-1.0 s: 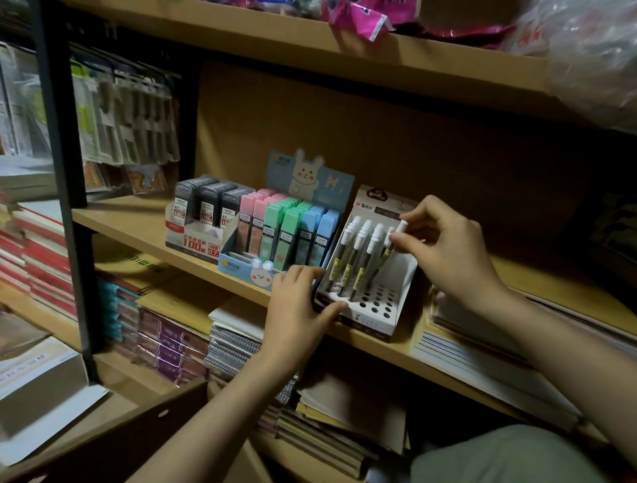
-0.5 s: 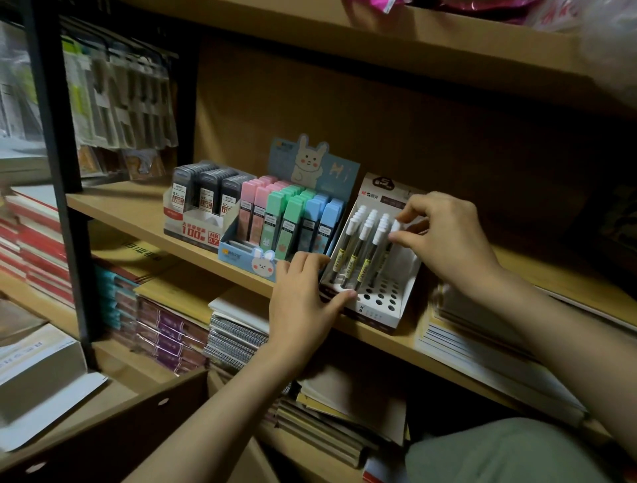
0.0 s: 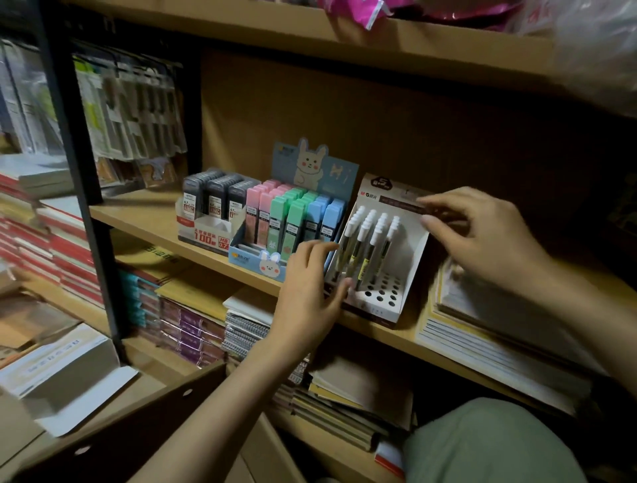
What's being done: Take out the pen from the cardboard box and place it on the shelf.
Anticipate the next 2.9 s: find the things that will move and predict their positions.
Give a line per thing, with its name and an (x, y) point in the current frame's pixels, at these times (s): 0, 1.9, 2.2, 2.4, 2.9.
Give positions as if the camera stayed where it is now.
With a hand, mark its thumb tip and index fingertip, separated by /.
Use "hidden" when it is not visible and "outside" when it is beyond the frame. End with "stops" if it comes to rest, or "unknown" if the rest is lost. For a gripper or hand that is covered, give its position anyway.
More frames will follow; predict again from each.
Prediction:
right hand: (423, 216)/(419, 195) (328, 176)/(308, 166) (308, 192)/(292, 183) (303, 189)/(291, 191) (336, 199)/(319, 186)

